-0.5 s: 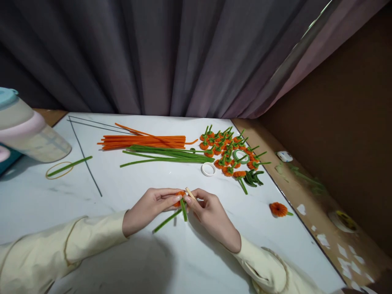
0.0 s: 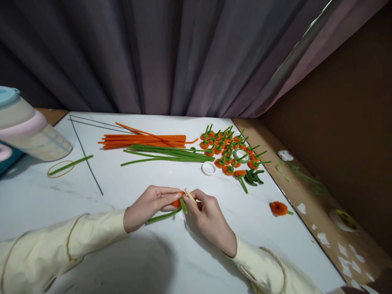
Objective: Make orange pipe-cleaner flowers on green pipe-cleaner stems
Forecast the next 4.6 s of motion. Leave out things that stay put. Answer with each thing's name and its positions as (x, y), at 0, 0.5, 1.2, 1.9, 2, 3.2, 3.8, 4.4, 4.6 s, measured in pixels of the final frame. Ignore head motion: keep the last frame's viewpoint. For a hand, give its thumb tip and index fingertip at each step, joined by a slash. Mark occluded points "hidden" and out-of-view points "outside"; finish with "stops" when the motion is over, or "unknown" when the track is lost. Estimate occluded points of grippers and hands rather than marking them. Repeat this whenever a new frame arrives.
orange pipe-cleaner flower with green stem: (179, 201) (179, 200) (180, 201) (179, 202) (179, 202) (181, 199) (180, 201) (178, 199) (175, 193)
thin wooden stick: (192, 198) (204, 221) (204, 213) (196, 212) (196, 212) (198, 211) (200, 216) (200, 214) (198, 185)
left hand: (182, 196)/(187, 193) (183, 194)/(188, 194) (184, 194)/(187, 194) (182, 198)/(187, 198) (181, 197)/(186, 197) (182, 194)/(188, 190) (183, 197)/(188, 195) (181, 192)/(181, 194) (178, 185)/(178, 187)
right hand: (184, 195)/(189, 208) (182, 197)/(189, 211) (201, 204)/(186, 206) (185, 206)/(187, 212) (185, 206)/(187, 211) (193, 201)/(184, 205) (185, 204)/(179, 203) (186, 203)/(184, 200) (194, 188)/(197, 186)

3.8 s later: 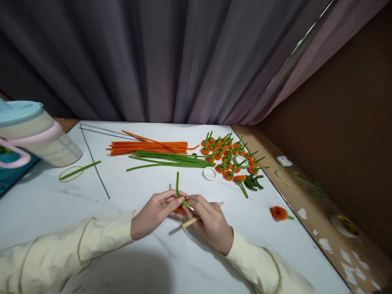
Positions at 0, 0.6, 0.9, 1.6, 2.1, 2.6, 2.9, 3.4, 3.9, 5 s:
orange pipe-cleaner flower with green stem: (183, 204) (181, 202) (179, 196) (178, 195) (181, 198) (179, 203) (179, 206) (177, 214) (182, 205) (182, 196)
thin wooden stick: (202, 216) (202, 214) (200, 188) (206, 196) stops
left hand: (186, 200)/(190, 199) (184, 195)/(183, 197) (181, 189)/(181, 191) (181, 191)/(178, 189) (185, 198)/(187, 190) (183, 195)/(178, 201) (183, 196)/(178, 202) (185, 201)/(177, 209) (176, 202)/(183, 201) (184, 193)/(190, 192)
right hand: (188, 207)/(182, 206) (189, 206)/(186, 204) (196, 192)/(199, 190) (184, 193)/(184, 199) (182, 197)/(188, 200) (183, 196)/(187, 199) (183, 202)/(188, 205) (191, 234)/(189, 226) (192, 198)/(192, 213) (186, 196)/(189, 207)

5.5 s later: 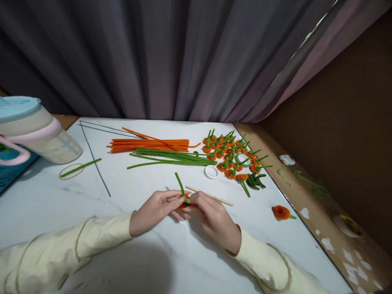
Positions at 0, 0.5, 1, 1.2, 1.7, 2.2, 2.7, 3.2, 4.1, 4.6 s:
orange pipe-cleaner flower with green stem: (186, 201) (185, 203) (185, 204) (185, 201) (183, 203) (182, 202) (183, 198) (183, 199) (185, 212) (183, 210)
left hand: (189, 199)/(194, 198) (186, 201)/(193, 199) (187, 203)/(193, 202) (185, 201)/(194, 197) (187, 208)/(194, 200) (186, 209)/(191, 200) (187, 208)/(191, 192) (185, 205)/(191, 195) (186, 200)/(190, 207) (185, 199)/(182, 204)
right hand: (191, 207)/(188, 211) (192, 207)/(186, 211) (196, 210)/(190, 218) (191, 205)/(189, 214) (185, 213)/(186, 191) (193, 204)/(193, 203) (202, 202)/(197, 204) (199, 206)/(193, 202) (182, 208)/(188, 210) (184, 199)/(189, 204)

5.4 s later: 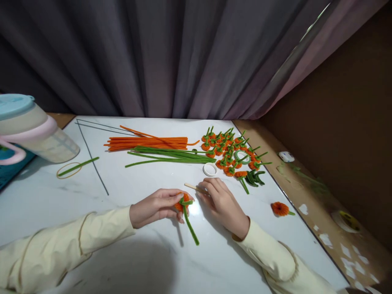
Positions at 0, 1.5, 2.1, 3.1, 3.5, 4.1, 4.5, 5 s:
orange pipe-cleaner flower with green stem: (184, 203) (177, 186) (181, 191) (184, 189) (185, 195) (187, 198) stops
thin wooden stick: (202, 191) (208, 224) (209, 236) (209, 222) (210, 193) (210, 186) stops
left hand: (184, 194)/(193, 201) (176, 193)/(182, 181) (176, 199)/(188, 186) (186, 194)/(186, 190) (185, 198)/(185, 196) (183, 199)/(184, 203) (182, 198)/(181, 207) (184, 199)/(184, 208)
right hand: (202, 192)/(198, 189) (192, 196)/(185, 181) (192, 203)/(189, 195) (191, 192)/(188, 194) (205, 192)/(201, 191) (190, 202)/(194, 211) (194, 204)/(191, 212) (196, 210)/(190, 217)

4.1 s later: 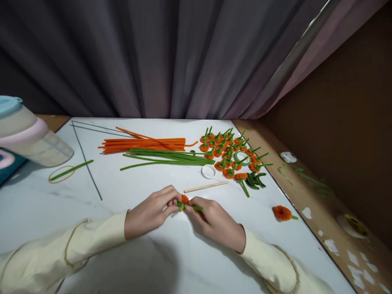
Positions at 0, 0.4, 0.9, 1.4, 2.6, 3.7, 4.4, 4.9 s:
orange pipe-cleaner flower with green stem: (184, 203) (184, 202) (184, 203) (184, 204) (179, 207) (181, 208) (179, 210) (182, 206)
left hand: (179, 204)/(180, 208) (178, 203)/(177, 212) (180, 204)/(179, 213) (183, 202)/(179, 212) (180, 201)/(172, 213) (182, 200)/(176, 216) (183, 196)/(184, 196) (185, 205)/(188, 203)
right hand: (187, 207)/(191, 217) (190, 210)/(187, 218) (192, 217)/(185, 223) (191, 218)/(185, 224) (189, 223)/(179, 215) (187, 214)/(185, 223) (189, 214)/(189, 226) (191, 214)/(189, 223)

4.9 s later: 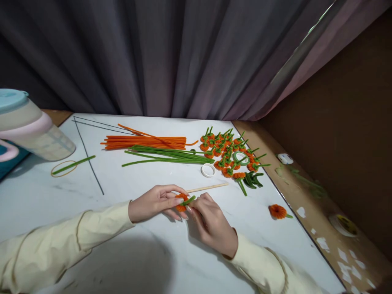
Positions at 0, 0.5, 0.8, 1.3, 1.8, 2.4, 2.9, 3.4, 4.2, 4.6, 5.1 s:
orange pipe-cleaner flower with green stem: (183, 202) (183, 202) (182, 204) (185, 202) (185, 207) (185, 209) (186, 214) (185, 221) (185, 212) (183, 212) (184, 201)
left hand: (186, 200)/(188, 199) (186, 198)/(188, 196) (186, 198)/(182, 198) (187, 222)/(182, 214) (178, 204)/(186, 208) (177, 210)/(189, 208) (181, 210)/(188, 215) (186, 210)/(184, 216) (191, 203)/(190, 212) (189, 202)/(190, 212) (185, 203)/(190, 194)
right hand: (191, 209)/(189, 218) (188, 208)/(191, 217) (186, 208)/(186, 216) (189, 205)/(192, 219) (192, 206)/(192, 222) (194, 203)/(196, 214) (191, 208)/(194, 221) (193, 217)/(199, 225) (189, 206)/(192, 220) (187, 207)/(192, 219) (192, 197)/(193, 212)

